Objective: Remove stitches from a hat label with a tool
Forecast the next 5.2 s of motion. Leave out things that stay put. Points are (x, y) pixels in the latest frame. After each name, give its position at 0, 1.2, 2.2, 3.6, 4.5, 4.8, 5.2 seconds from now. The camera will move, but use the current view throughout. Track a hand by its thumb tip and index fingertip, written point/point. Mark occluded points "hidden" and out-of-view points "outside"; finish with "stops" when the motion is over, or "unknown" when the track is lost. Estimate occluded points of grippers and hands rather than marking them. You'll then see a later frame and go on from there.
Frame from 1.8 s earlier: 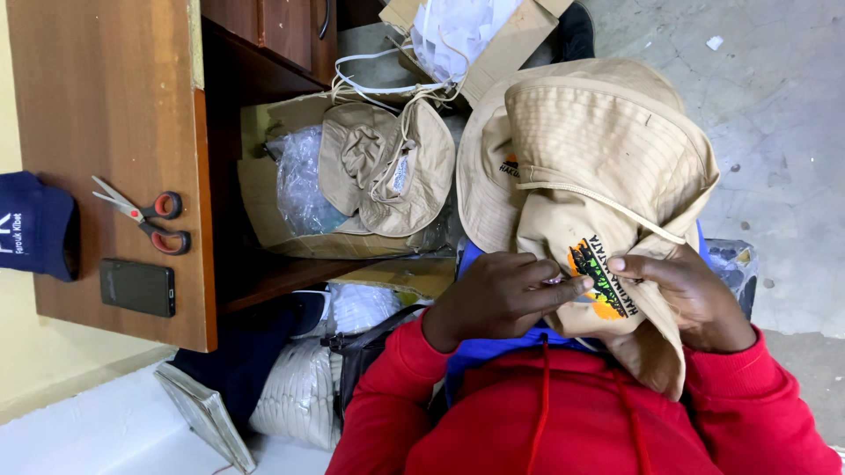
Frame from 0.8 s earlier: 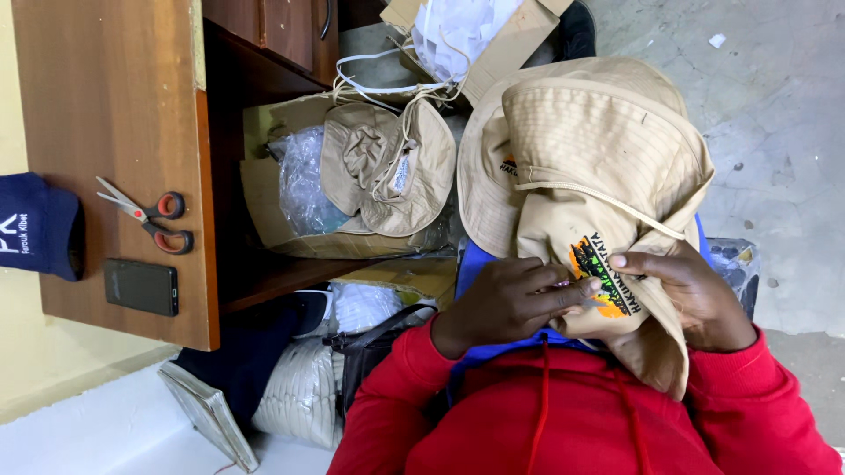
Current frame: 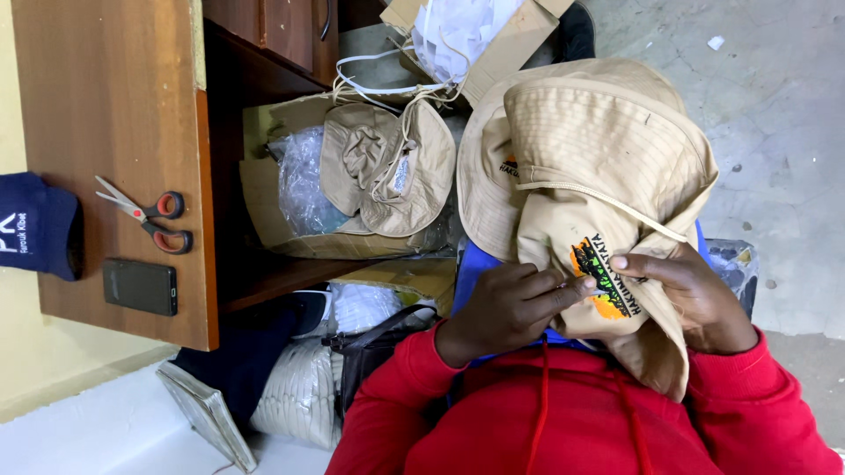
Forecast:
beige bucket hat with logo: (610, 218) (614, 217) (615, 215) (620, 204) (634, 198) (640, 197) (643, 188)
left hand: (561, 293)/(593, 280) (569, 307)/(585, 275) (559, 293)/(583, 280) (581, 301)/(578, 266) (572, 293)/(577, 267) (580, 296)/(577, 265) (574, 279)/(591, 259)
right hand: (611, 267)/(590, 264) (616, 270)/(599, 271) (617, 271)/(602, 266) (617, 312)/(615, 265) (632, 314)/(628, 270) (631, 277)/(616, 266) (633, 262)/(617, 246)

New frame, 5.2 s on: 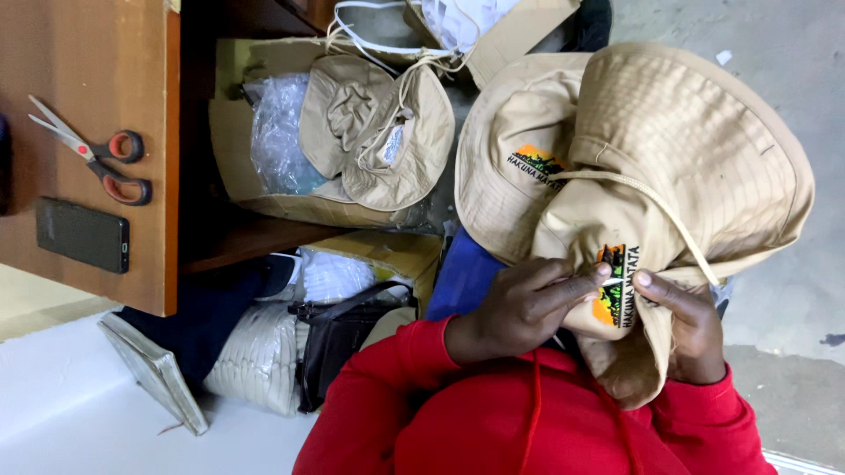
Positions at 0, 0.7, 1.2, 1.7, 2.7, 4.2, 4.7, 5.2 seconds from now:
beige bucket hat with logo: (667, 205) (687, 210) (686, 186) (691, 173) (690, 179) (595, 141) (590, 138) (579, 151)
small metal thread snips: (590, 285) (540, 349) (541, 322) (541, 298) (528, 261) hidden hidden (534, 160)
white embroidery backing paper: hidden hidden hidden hidden hidden (580, 223) (580, 222) (585, 200)
left hand: (580, 289)/(605, 274) (580, 381)/(614, 369) (547, 261)/(584, 222) (556, 324)/(609, 324) (564, 274)/(602, 266) (562, 209)/(570, 203) (579, 194)/(590, 189) (577, 155)/(579, 161)
right hand: (638, 278)/(622, 257) (639, 293)/(649, 273) (610, 298)/(615, 277) (628, 288)/(639, 280) (645, 269)/(636, 275) (602, 197)/(605, 171) (604, 187)/(599, 187) (618, 166)/(612, 165)

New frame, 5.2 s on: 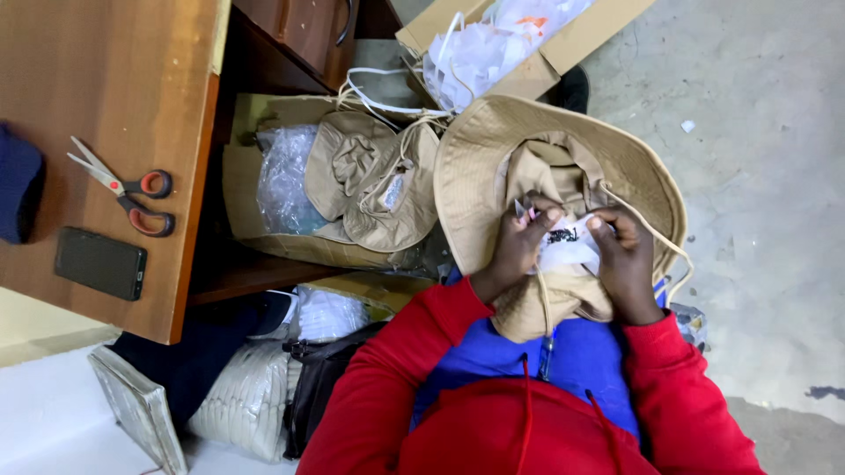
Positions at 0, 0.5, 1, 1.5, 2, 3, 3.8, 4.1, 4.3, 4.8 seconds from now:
beige bucket hat with logo: (561, 205) (566, 211) (547, 222) (607, 196) (612, 179) (616, 205) (630, 208) (628, 203) stops
small metal thread snips: (523, 211) (558, 252) (545, 238) (474, 213) (502, 216) (558, 223) (551, 207) (549, 206) (551, 209) (557, 216)
white embroidery backing paper: (568, 247) (558, 276) (569, 271) (573, 256) (587, 231) (559, 259) (554, 257) (563, 253) (572, 253) (570, 246)
left hand: (559, 208)/(561, 213) (572, 269)/(574, 242) (571, 227)/(563, 241) (496, 209)/(493, 233) (554, 242)/(556, 230) (579, 232)/(571, 204) (575, 223)/(567, 218) (570, 216)/(558, 212) (572, 247)/(565, 194) (577, 276)/(556, 252)
right hand: (595, 218)/(590, 218) (570, 270)/(568, 255) (558, 252)/(559, 250) (573, 245)/(593, 247) (604, 214)/(605, 223) (577, 244)/(579, 243) (576, 286)/(567, 267) (621, 268)/(599, 277) (638, 261)/(615, 219) (595, 235)/(592, 248)

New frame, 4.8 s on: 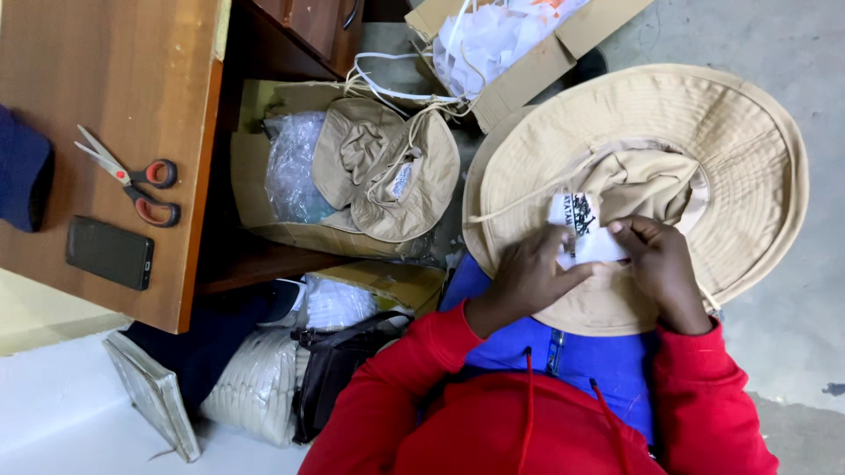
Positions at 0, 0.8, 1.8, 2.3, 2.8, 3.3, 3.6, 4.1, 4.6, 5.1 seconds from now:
small metal thread snips: (573, 206) (584, 220) (573, 206) (549, 209) (524, 213) (534, 226) (535, 212) stops
white embroidery backing paper: (586, 237) (583, 267) (591, 259) (573, 246) (557, 250) (567, 244) (562, 241) (563, 241) (563, 244) (575, 242)
left hand: (593, 269)/(571, 244) (577, 231)/(600, 196) (589, 213)/(580, 203) (548, 212)/(539, 221) (551, 208)/(549, 215) (550, 226)/(547, 221) (537, 217)/(532, 208) (566, 214)/(541, 208) (569, 201)/(557, 218) (567, 224)/(577, 223)
right hand: (613, 225)/(609, 239) (597, 239)/(593, 233) (658, 260)/(647, 266) (571, 233)/(607, 223) (568, 224)/(569, 223) (564, 197)/(566, 218) (564, 207)/(568, 217) (557, 201)/(559, 209) (556, 200)/(564, 221) (572, 197)/(574, 212)

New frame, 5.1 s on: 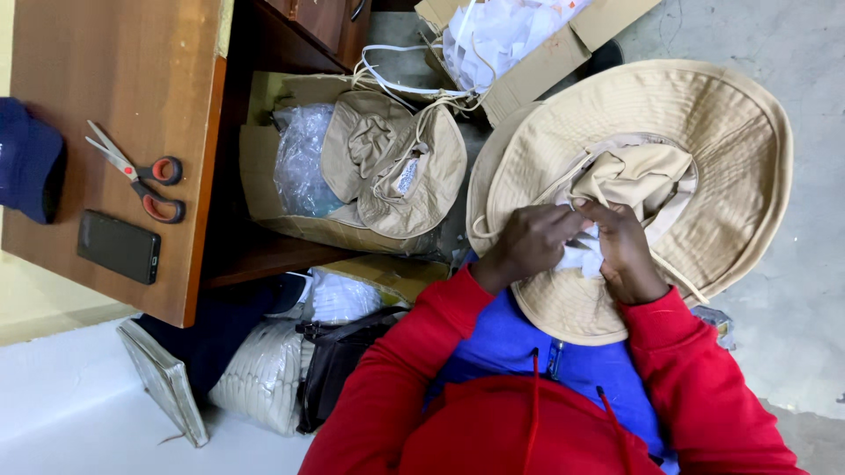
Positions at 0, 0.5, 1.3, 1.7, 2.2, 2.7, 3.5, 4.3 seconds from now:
small metal thread snips: (541, 212) (541, 216) (557, 226) (560, 245) (565, 273) hidden hidden hidden
left hand: (570, 230)/(580, 229) (568, 233)/(560, 237) (574, 255)/(577, 238) (571, 262)/(577, 257) (576, 292)/(571, 272) (540, 206)/(540, 205) (566, 228)/(568, 219) (572, 252)/(568, 249)
right hand: (577, 201)/(579, 216) (582, 232)/(574, 227) (569, 215)/(572, 224) (602, 239)/(578, 198) (584, 194)/(581, 201) (581, 222)/(579, 212) (572, 204)/(576, 230) (580, 208)/(578, 227)

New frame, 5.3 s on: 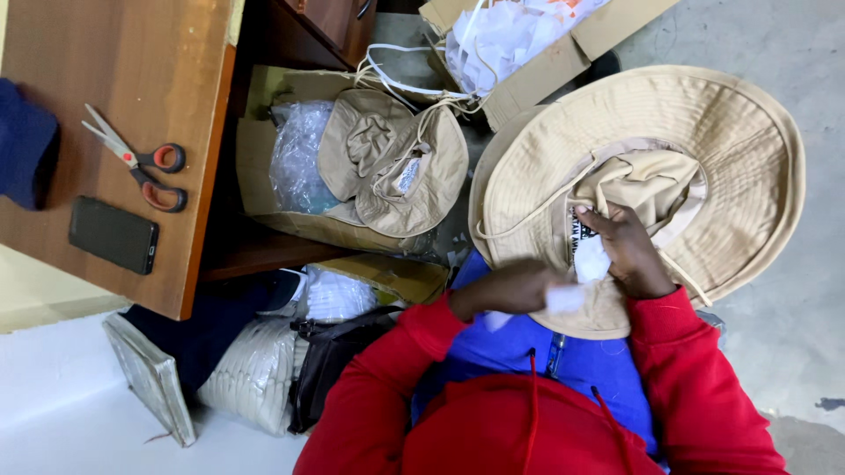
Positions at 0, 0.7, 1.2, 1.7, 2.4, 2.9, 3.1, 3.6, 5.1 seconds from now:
beige bucket hat with logo: (640, 195) (650, 198) (645, 199) (645, 197) (651, 193) (649, 194) (645, 197) (642, 197) (379, 148)
small metal thread snips: hidden hidden (547, 241) (563, 217) (547, 204) (536, 195) (539, 205) hidden hidden
white embroidery backing paper: (586, 264) (579, 268) (583, 252) (588, 245) (592, 235) (563, 260) (571, 263) (577, 258) (646, 140)
beige bucket hat with logo: (482, 172) (482, 172) (482, 172) (482, 172) (482, 172) (482, 172) (482, 172) (482, 172) (565, 193)
left hand: (557, 298)/(575, 295) (515, 215)/(503, 210) (562, 254)/(573, 217) (568, 228)/(567, 207) (586, 241)/(560, 190) (555, 197)/(552, 195) (550, 190)/(553, 197) (509, 179)/(479, 165) (503, 178)/(514, 180)
right hand: (582, 214)/(581, 218) (566, 227)/(579, 195) (591, 205)/(583, 214) (597, 201)/(591, 208) (642, 184)/(631, 200) (540, 262)/(569, 205) (561, 237)/(572, 221) (584, 234)/(591, 205) (640, 122)/(633, 123)

